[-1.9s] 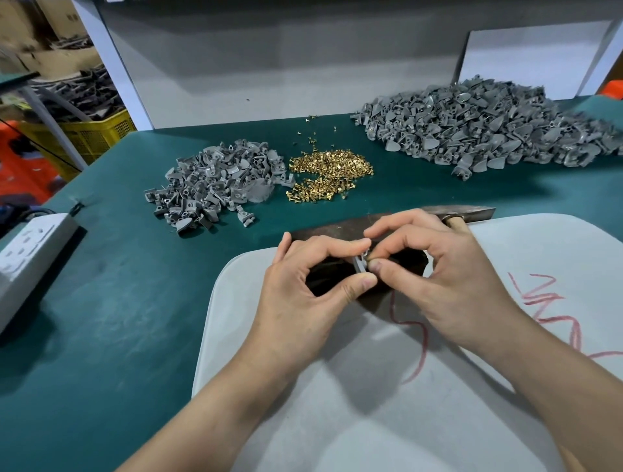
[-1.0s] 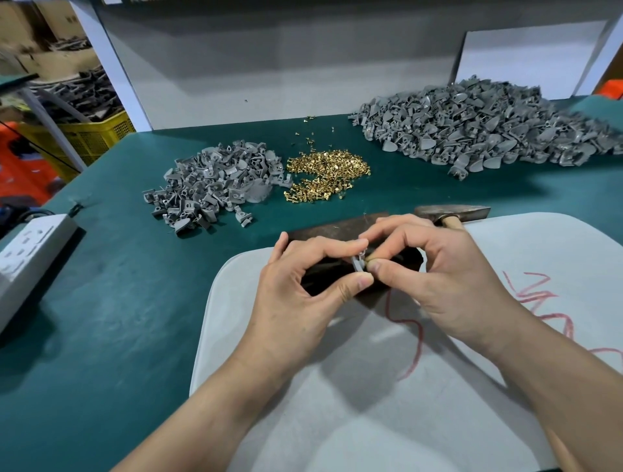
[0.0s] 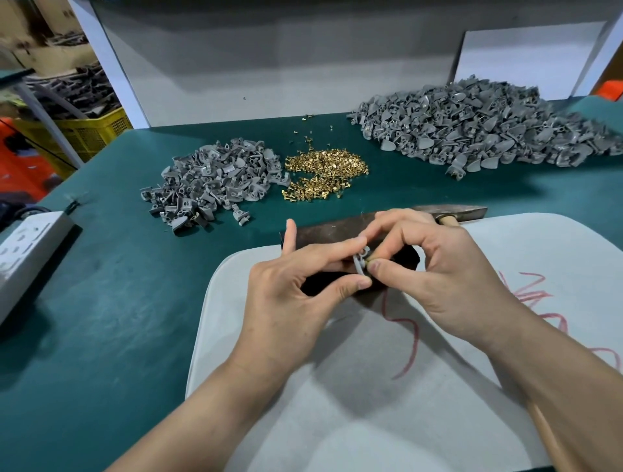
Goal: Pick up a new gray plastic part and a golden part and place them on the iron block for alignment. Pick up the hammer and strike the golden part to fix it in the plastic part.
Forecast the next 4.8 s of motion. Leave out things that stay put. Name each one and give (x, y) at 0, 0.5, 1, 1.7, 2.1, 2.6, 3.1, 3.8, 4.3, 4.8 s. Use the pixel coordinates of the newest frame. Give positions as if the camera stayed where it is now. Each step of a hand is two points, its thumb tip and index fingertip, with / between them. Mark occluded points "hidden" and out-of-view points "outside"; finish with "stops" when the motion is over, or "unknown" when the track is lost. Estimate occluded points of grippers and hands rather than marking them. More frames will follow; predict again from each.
hammer with wooden handle: (447, 215) (447, 215) (447, 215) (447, 215) (447, 215) (447, 215) (447, 215) (454, 218) (373, 191) (331, 214)
small gray plastic clip: (361, 260) (363, 265) (362, 264) (365, 268) (361, 266) (357, 259) (347, 259) (333, 249) stops
small golden pin: (368, 263) (369, 266) (369, 266) (371, 271) (369, 269) (367, 260) (355, 257) (330, 246) stops
left hand: (376, 274)/(371, 235) (377, 275)/(374, 235) (379, 274)/(375, 237) (383, 282)/(378, 240) (381, 278)/(377, 245) (375, 274)/(366, 244) (366, 272)/(352, 248) (323, 251)/(323, 251) (319, 254)/(319, 253) (318, 253)/(319, 254)
right hand: (361, 270)/(372, 272) (365, 273)/(376, 276) (365, 271)/(371, 279) (367, 278)/(376, 283) (361, 274)/(372, 280) (373, 248)/(360, 259) (347, 271)/(354, 217) (449, 241)/(474, 253) (386, 223)/(407, 239) (354, 223)/(378, 244)

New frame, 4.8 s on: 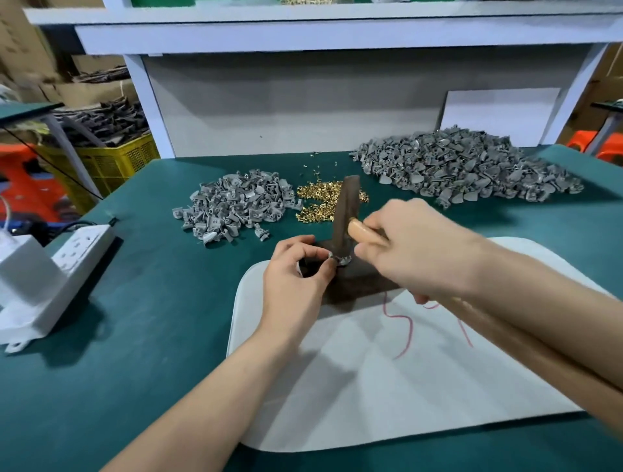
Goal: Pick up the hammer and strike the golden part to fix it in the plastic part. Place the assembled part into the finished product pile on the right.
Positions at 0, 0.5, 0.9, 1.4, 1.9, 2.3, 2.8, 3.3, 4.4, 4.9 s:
hammer with wooden handle: (349, 222) (350, 224) (356, 193) (352, 191) (410, 210) (431, 229) (449, 222) (451, 221) (437, 225) (440, 230)
small gray plastic clip: (343, 259) (343, 259) (341, 257) (341, 256) (342, 257) (343, 257) (388, 139) hidden hidden hidden
left hand: (331, 261)/(333, 260) (330, 262)/(331, 263) (330, 261)/(331, 262) (330, 261)/(332, 261) (334, 255)/(336, 259) (333, 256)/(336, 261) (381, 129)/(382, 143) (329, 193)/(333, 201) (262, 203)/(260, 208) (266, 202)/(271, 212)
right hand: (363, 232)/(381, 247) (366, 225)/(381, 245) (369, 213)/(382, 235) (359, 215)/(376, 232) (408, 216)/(404, 240) (437, 236)/(427, 244) (448, 233)/(428, 238) (446, 231)/(428, 237) (433, 244)/(429, 225) (436, 267)/(418, 222)

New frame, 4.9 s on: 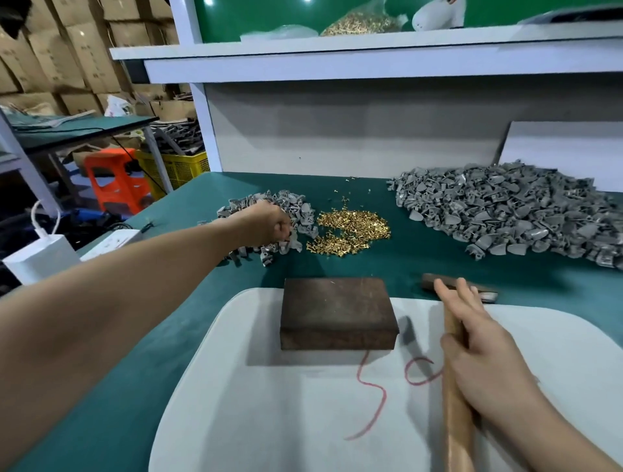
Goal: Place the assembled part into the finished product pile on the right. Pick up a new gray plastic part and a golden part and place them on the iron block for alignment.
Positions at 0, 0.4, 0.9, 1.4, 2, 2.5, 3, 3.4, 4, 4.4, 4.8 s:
hammer with wooden handle: (454, 289) (439, 291) stops
small gray plastic clip: hidden (356, 261) (364, 287) (345, 304) (350, 304) (355, 304) (345, 311) (335, 304) stops
small golden pin: hidden hidden hidden hidden (367, 297) (370, 299) (358, 306) (349, 311) stops
left hand: (278, 226)/(283, 236) (351, 253)/(358, 256) (347, 283)/(353, 272) (350, 280)/(359, 278) (363, 298)/(360, 285) (351, 311)/(350, 296) (352, 302)/(350, 300) (346, 313)/(344, 293) (345, 312)/(346, 286) stops
right hand: (444, 332)/(428, 274) (444, 299)/(437, 272) (367, 297)/(368, 294) (360, 296)/(361, 279) (363, 303)/(360, 284) (372, 299)/(365, 287) (351, 312)/(348, 310) (351, 316)/(347, 313) (348, 314)/(343, 315) stops

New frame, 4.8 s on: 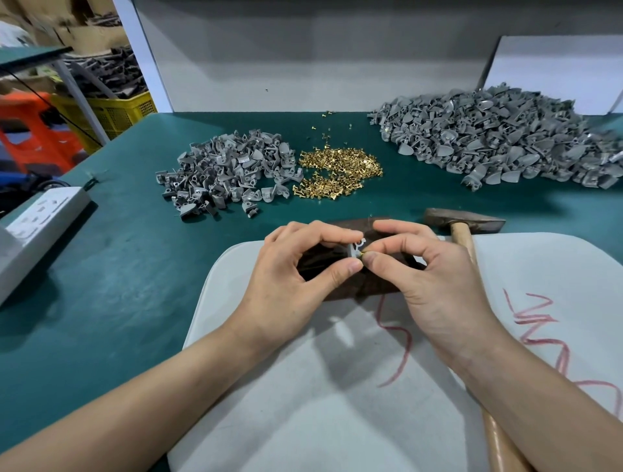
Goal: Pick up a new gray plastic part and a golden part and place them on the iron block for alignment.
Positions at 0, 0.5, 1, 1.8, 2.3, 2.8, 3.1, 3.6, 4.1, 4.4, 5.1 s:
left hand: (363, 255)/(363, 224) (364, 257)/(362, 231) (364, 258)/(360, 237) (363, 257)/(360, 235) (360, 256)/(359, 233) (364, 258)/(361, 231) stops

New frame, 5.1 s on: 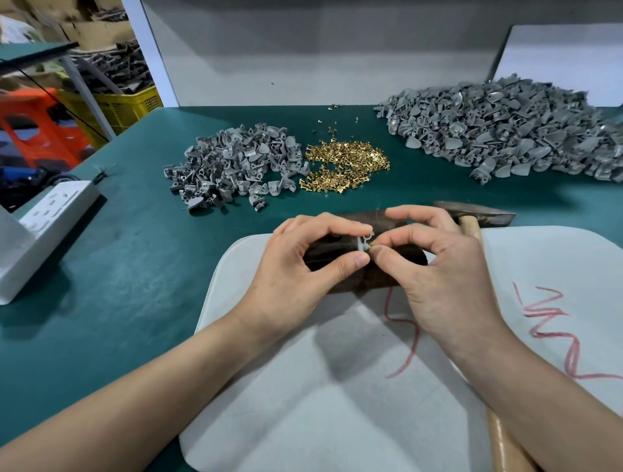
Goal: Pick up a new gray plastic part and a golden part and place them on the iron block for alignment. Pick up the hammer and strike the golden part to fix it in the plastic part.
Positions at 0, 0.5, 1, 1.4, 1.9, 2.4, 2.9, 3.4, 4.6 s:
hammer with wooden handle: (469, 216) (469, 216) (469, 216) (469, 216) (469, 216) (469, 216) (469, 216) (469, 216) (480, 198)
small gray plastic clip: (364, 242) (364, 242) (361, 242) (361, 241) (363, 242) (362, 243) (363, 244) (361, 244) (350, 246)
small golden pin: (369, 247) (369, 247) (368, 247) (369, 247) (369, 248) (370, 247) (369, 247) (369, 248) (351, 241)
left hand: (371, 249)/(371, 219) (372, 251)/(371, 228) (371, 247)/(369, 228) (371, 250)/(367, 227) (373, 249)/(370, 224) (376, 252)/(369, 231) (374, 252)/(367, 230) (375, 250)/(369, 223) (341, 242)/(343, 239)
right hand: (370, 248)/(369, 252) (369, 248)/(367, 252) (371, 247)/(365, 245) (379, 239)/(374, 239) (369, 247)/(368, 249) (368, 249)/(366, 253) (364, 251)/(365, 256) (365, 251)/(365, 251) (492, 243)/(478, 241)

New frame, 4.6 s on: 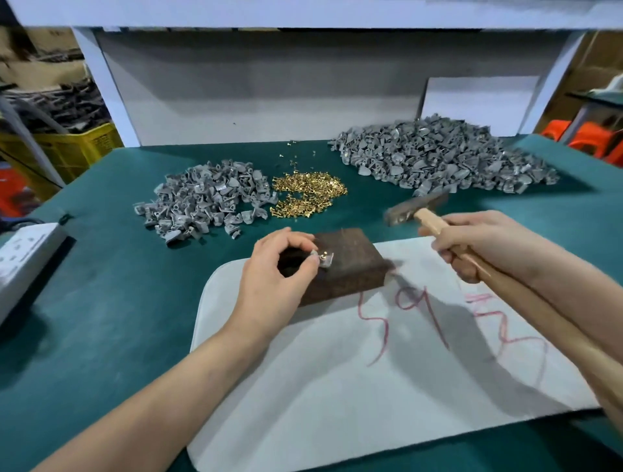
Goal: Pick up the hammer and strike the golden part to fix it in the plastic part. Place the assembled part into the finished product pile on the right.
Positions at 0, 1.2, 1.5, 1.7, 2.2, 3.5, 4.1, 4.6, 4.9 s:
hammer with wooden handle: (420, 211) (328, 216) (326, 220) (340, 169) (380, 162) (432, 229) (438, 211) stops
small gray plastic clip: (324, 260) (318, 257) (318, 257) (320, 254) (321, 253) (479, 196) hidden hidden hidden
small golden pin: (324, 255) hidden hidden (318, 252) (317, 252) (475, 188) hidden hidden hidden
left hand: (316, 257)/(318, 254) (309, 257)/(310, 259) (309, 255)/(310, 258) (310, 255)/(312, 257) (314, 256)/(313, 262) (454, 198)/(464, 205) (315, 187)/(316, 172) (305, 190)/(308, 200) (270, 176)/(280, 181)
right hand: (434, 246)/(423, 246) (341, 219)/(356, 247) (342, 217)/(363, 244) (347, 180)/(360, 212) (384, 168)/(384, 197) (412, 235)/(413, 247) stops

